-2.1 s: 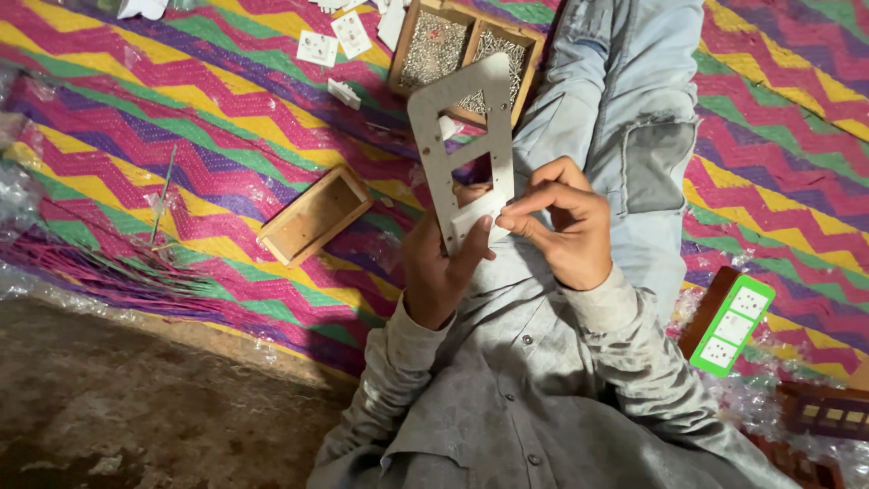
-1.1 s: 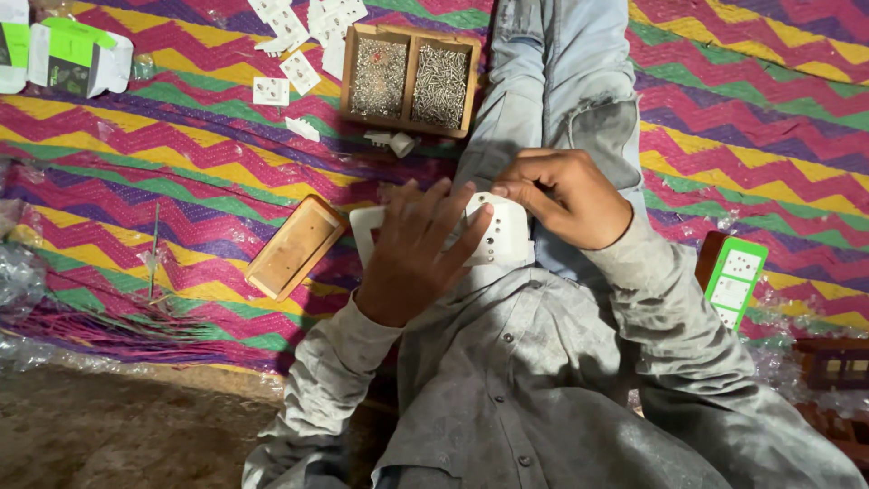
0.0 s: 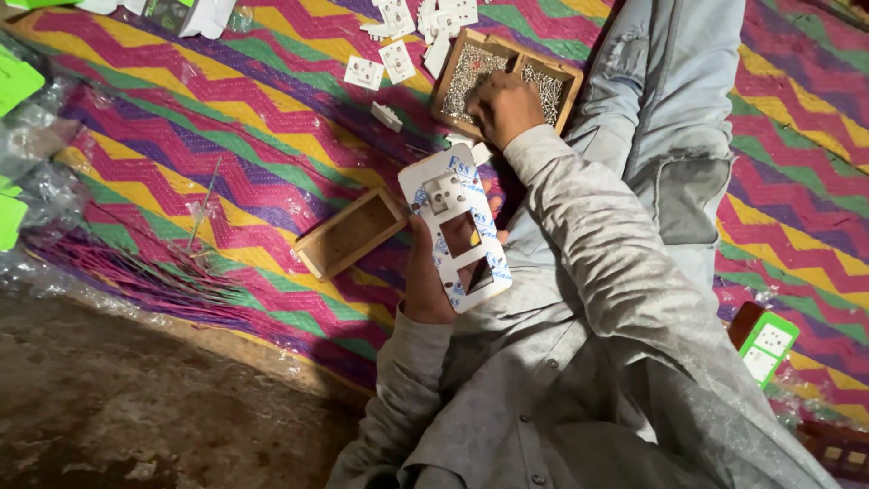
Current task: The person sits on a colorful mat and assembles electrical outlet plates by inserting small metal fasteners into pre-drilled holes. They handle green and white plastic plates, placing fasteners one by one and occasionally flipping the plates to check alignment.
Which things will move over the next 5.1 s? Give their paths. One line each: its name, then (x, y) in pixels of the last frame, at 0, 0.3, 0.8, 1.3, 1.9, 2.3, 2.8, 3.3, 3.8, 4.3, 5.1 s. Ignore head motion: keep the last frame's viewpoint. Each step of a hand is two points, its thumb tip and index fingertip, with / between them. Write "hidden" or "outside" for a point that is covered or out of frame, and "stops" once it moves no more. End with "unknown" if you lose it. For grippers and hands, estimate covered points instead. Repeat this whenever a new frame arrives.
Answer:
white outlet plate with rectangular cutouts: (455, 228) (462, 230) (469, 230) (523, 244) (565, 259) (563, 259) (565, 259) (561, 258) (563, 258) (563, 255) (567, 223)
left hand: (410, 217)/(468, 188) (418, 221)/(468, 185) (424, 222)/(471, 186) (484, 230)/(526, 209) (532, 240)/(573, 229) (526, 235)/(580, 228) (518, 233)/(566, 232) (516, 236)/(564, 230) (516, 237)/(562, 230) (518, 234)/(563, 223) (508, 242)/(504, 195)
right hand: (461, 104)/(463, 99) (462, 106)/(466, 94) (494, 99)/(501, 97) (578, 224)/(584, 210) (606, 234)/(613, 218) (603, 232)/(610, 215) (603, 243)/(617, 234) (592, 256)/(618, 244) (593, 256)/(618, 224) (587, 257)/(609, 235) (603, 271)/(601, 252)

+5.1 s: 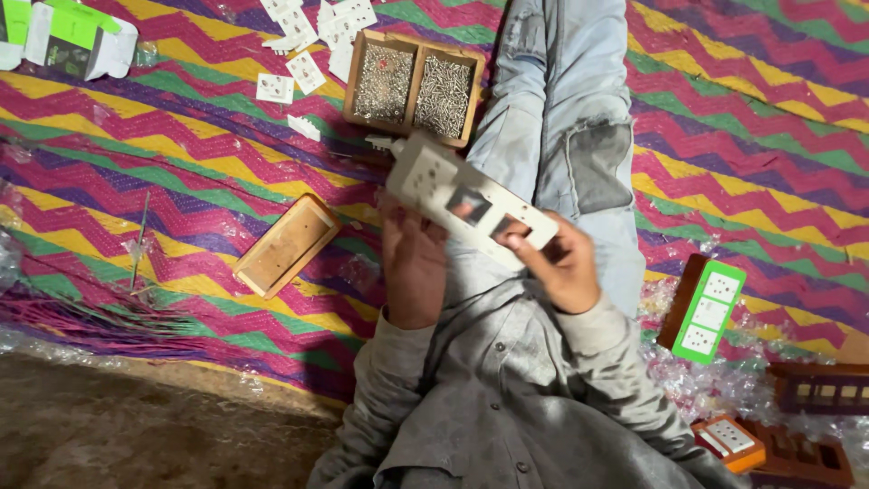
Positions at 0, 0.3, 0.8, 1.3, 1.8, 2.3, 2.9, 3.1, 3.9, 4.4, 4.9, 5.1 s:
white outlet plate with rectangular cutouts: (468, 201) (474, 224) (409, 208) (384, 222) (383, 215) (400, 195) (502, 185) (511, 191) (420, 189) (389, 198) (396, 201) (406, 202)
small white switch module: (303, 128) (303, 128) (303, 128) (365, 146) (428, 164) (492, 183) (512, 209) (515, 213) (409, 207) (385, 221) (398, 222) (409, 220)
left hand: (407, 228)/(404, 184) (436, 239)/(441, 204) (381, 210)/(391, 209) (370, 204)/(379, 202) (369, 199)/(378, 195) (374, 205)/(381, 198) (466, 213)/(472, 205) (471, 220)/(479, 215) (404, 220)/(389, 206) (382, 232)/(359, 224) (394, 237)/(365, 224) (404, 237)/(377, 224)
right hand: (514, 242)/(511, 225) (550, 182)/(528, 196) (458, 163)/(457, 142) (271, 156)/(235, 118) (307, 148)/(299, 139) (483, 201)/(488, 189) (520, 233)/(536, 225) (517, 235)/(549, 222) (530, 164)/(531, 159) (417, 112)/(422, 105) (450, 63)/(450, 51) (523, 69)/(527, 59)

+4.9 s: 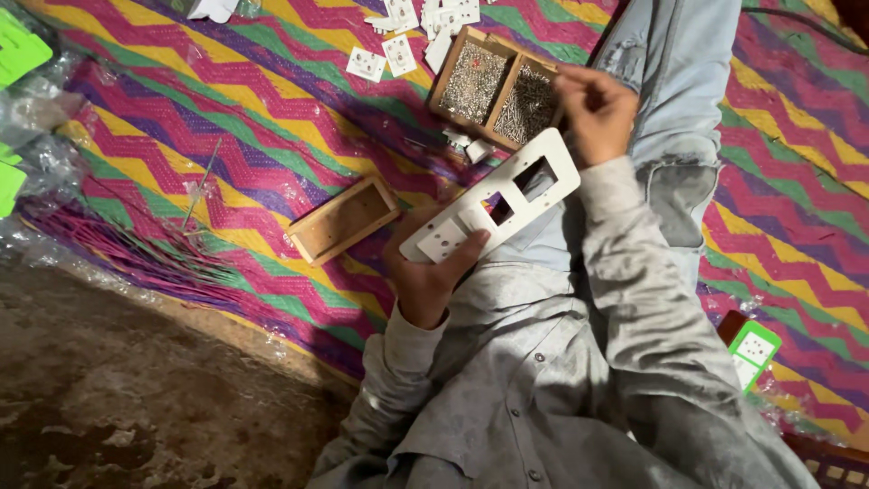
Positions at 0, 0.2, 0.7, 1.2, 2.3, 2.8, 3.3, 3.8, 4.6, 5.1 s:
white outlet plate with rectangular cutouts: (492, 201) (504, 205) (529, 213) (544, 216) (532, 225) (531, 230) (544, 226) (541, 225) (540, 202) (390, 178)
small white switch module: (474, 221) (487, 222) (513, 232) (523, 235) (520, 242) (519, 244) (528, 241) (523, 237) (503, 216) (411, 203)
left hand: (481, 236)/(455, 216) (494, 237)/(470, 219) (518, 249)/(490, 226) (532, 253)/(506, 233) (530, 250)/(521, 244) (537, 256)/(520, 236) (543, 250)/(521, 215) (526, 247)/(468, 184) (522, 254)/(484, 197) (375, 237)/(400, 187)
right hand: (558, 78)/(560, 66) (641, 100)/(647, 91) (553, 250)/(560, 246) (539, 239)/(542, 237) (522, 237)/(579, 168) (522, 234)/(589, 175) (528, 229)/(605, 170) (607, 193)/(602, 185) (633, 186)/(589, 170) (468, 107)/(462, 99)

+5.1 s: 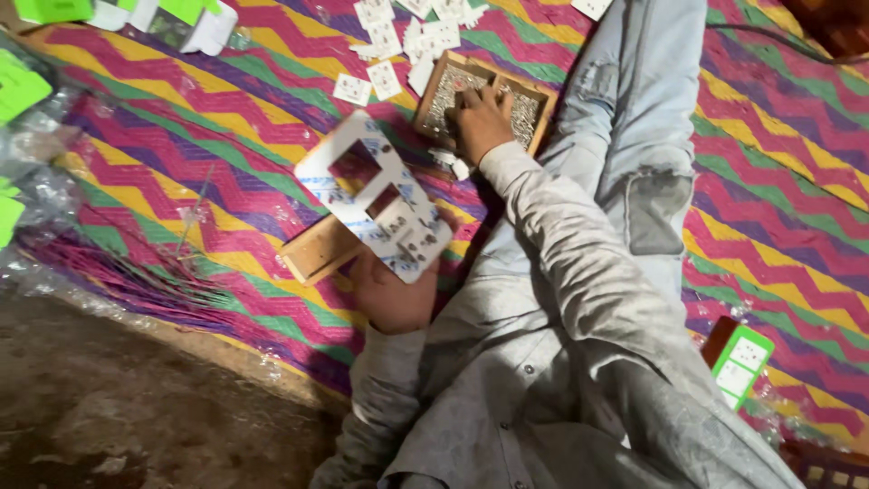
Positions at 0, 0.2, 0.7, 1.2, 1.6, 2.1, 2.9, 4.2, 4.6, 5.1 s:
white outlet plate with rectangular cutouts: (373, 197) (383, 196) (387, 195) (399, 198) (399, 200) (409, 203) (485, 212) (499, 218) (501, 220) (495, 215)
small white switch module: (395, 220) (402, 220) (406, 218) (415, 220) (412, 220) (419, 221) (491, 234) (511, 246) stops
left hand: (361, 254)/(384, 205) (363, 246)/(392, 205) (366, 237)/(419, 197) (374, 237)/(425, 200) (373, 236)/(420, 198) (380, 233)/(429, 200) (451, 243)/(504, 221) (466, 255)/(497, 246) (480, 269)/(494, 249) (462, 252)/(508, 233)
right hand: (450, 126)/(445, 120) (443, 128)/(450, 126) (445, 120)/(440, 120) (449, 111)/(450, 108) (448, 113)/(452, 107) (445, 108)/(442, 103) (568, 232)/(571, 213) (546, 249)/(555, 235) (545, 250)/(557, 236) (538, 266)/(553, 241)

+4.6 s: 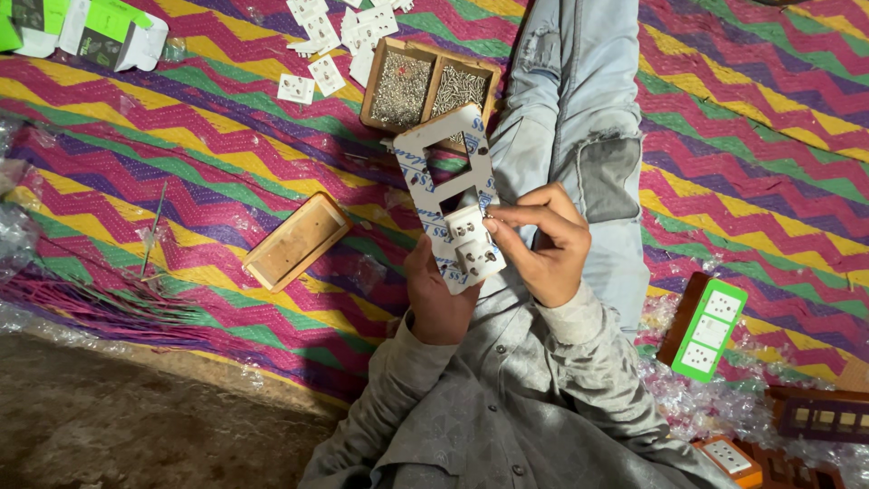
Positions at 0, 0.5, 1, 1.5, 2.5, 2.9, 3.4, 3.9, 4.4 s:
white outlet plate with rectangular cutouts: (449, 200) (436, 195) (440, 194) (442, 192) (439, 192) (437, 187) (459, 195) (380, 200) (386, 201)
small white switch module: (464, 225) (452, 222) (458, 221) (460, 220) (455, 220) (455, 213) (467, 221) (395, 224) (397, 230)
left hand: (435, 251)/(447, 230) (408, 236)/(453, 212) (413, 236)/(445, 213) (415, 234)/(448, 209) (410, 236)/(445, 213) (425, 238)/(437, 208) (442, 231)/(428, 197) (392, 217)/(384, 198) (402, 220)/(397, 207)
right hand: (488, 224)/(497, 209) (482, 241)/(493, 213) (484, 241)/(492, 212) (487, 235)/(500, 220) (484, 239)/(499, 215) (490, 248)/(494, 211) (479, 235)/(468, 200) (446, 118)/(447, 93) (456, 113)/(453, 112)

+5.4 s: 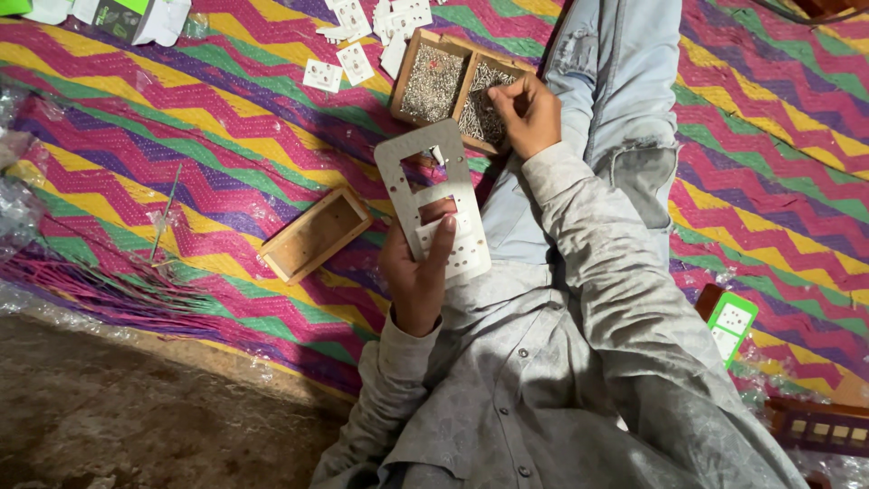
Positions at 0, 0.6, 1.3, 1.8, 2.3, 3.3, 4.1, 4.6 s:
white outlet plate with rectangular cutouts: (432, 202) (444, 203) (486, 209) (466, 200) (498, 205) (378, 201) (377, 199) (403, 199)
small white switch module: (440, 231) (452, 232) (490, 237) (483, 227) (523, 222) hidden (380, 196) (408, 198)
left hand: (447, 223)/(442, 207) (456, 222)/(451, 208) (500, 230)/(493, 211) (480, 222)/(465, 196) (542, 272)/(533, 211) (369, 222)/(380, 182) (337, 209)/(386, 171) (364, 209)/(418, 175)
right hand: (484, 81)/(497, 88) (523, 186)/(520, 177) (515, 241)/(521, 227) (516, 231)/(514, 228) (554, 219)/(549, 216) (431, 104)/(423, 92) (415, 91)/(424, 93) (475, 149)/(474, 149)

